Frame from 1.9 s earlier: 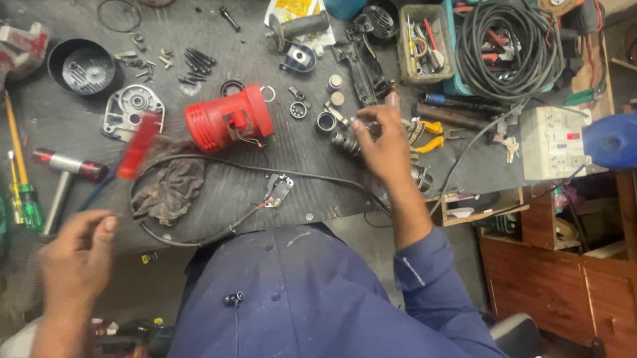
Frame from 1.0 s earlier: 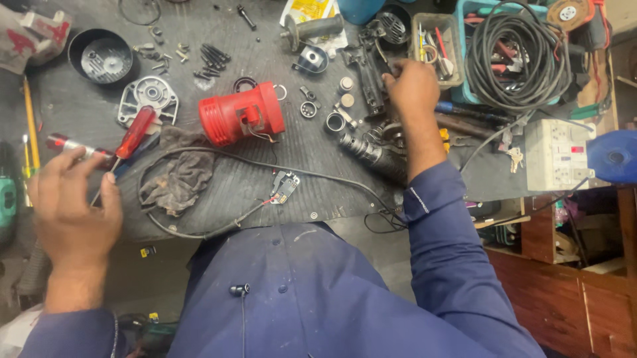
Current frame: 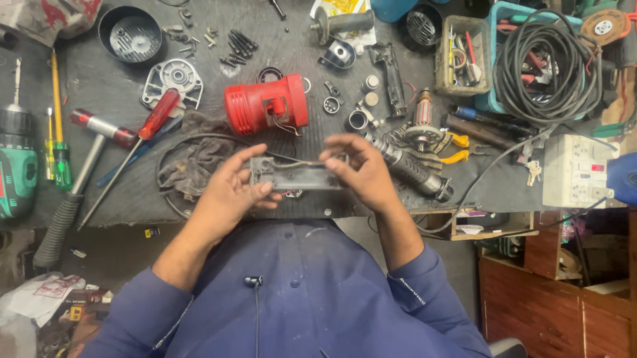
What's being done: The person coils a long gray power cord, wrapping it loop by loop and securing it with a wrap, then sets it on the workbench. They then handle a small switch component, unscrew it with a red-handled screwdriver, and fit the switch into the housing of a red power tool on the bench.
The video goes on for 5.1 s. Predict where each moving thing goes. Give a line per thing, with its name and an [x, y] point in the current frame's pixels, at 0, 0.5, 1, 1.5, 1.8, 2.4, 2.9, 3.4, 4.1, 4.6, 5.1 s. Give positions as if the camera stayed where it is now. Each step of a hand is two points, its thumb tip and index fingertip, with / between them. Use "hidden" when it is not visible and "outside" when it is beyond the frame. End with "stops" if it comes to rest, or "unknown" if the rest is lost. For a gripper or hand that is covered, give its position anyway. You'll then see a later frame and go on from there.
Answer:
gray plastic handle half: [297, 174] [363, 162] [381, 171] [371, 189] [363, 193] [341, 187] [330, 176] [326, 184] [322, 191] stops
red power tool motor housing: [266, 105] [266, 105] [266, 105] [266, 105] [266, 105] [273, 112] [275, 136] [274, 137] [280, 139] stops
small switch with attached power cord: [293, 192] [302, 181] [289, 216] [322, 179] [333, 173] [315, 168] stops
left hand: [269, 187]/[265, 151] [299, 203]/[288, 156] [269, 230]/[279, 204] [295, 188]/[300, 165] [302, 179]/[311, 157] [265, 116]/[261, 115] [276, 177]/[278, 166] [274, 177]/[269, 170] [271, 144]/[269, 129] [290, 142]/[276, 119] [304, 157]/[289, 107]
right hand: [329, 164]/[328, 143] [378, 177]/[377, 146] [404, 177]/[390, 154] [380, 164]/[360, 155] [352, 179]/[349, 175] [371, 158]/[343, 162] [315, 177]/[342, 162] [314, 181]/[336, 172] [316, 190]/[332, 183] [304, 186]/[324, 179] [303, 181]/[318, 172]

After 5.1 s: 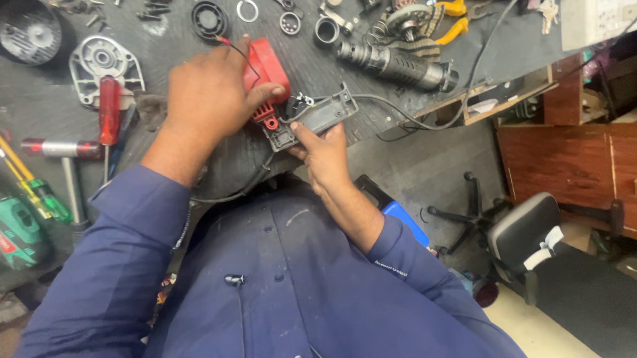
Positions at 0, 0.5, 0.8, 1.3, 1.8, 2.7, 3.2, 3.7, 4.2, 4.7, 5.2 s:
gray plastic handle half: [314, 119] [307, 117] [311, 113] [316, 115] [284, 114] [280, 189] [238, 157] [230, 138] [259, 72] [289, 50] [299, 81]
red power tool motor housing: [251, 78] [246, 79] [248, 82] [248, 95] [224, 140] [233, 148] [223, 134] [230, 153] [215, 121] [226, 92] [234, 83]
left hand: [280, 92]/[240, 37] [281, 100]/[233, 36] [284, 105]/[229, 39] [275, 112]/[215, 62] [235, 182]/[174, 117] [256, 170]/[250, 149] [248, 137]/[222, 102] [254, 148]/[239, 103] [209, 131]/[162, 86] [252, 147]/[191, 104] [219, 161]/[166, 117]
right hand: [290, 119]/[302, 103] [288, 115]/[285, 106] [293, 117]/[293, 104] [266, 137]/[288, 104] [276, 139]/[273, 110] [272, 153]/[261, 142] [257, 136]/[245, 114] [259, 143]/[247, 110] [271, 123]/[262, 87] [261, 91]/[263, 71] [277, 104]/[281, 89]

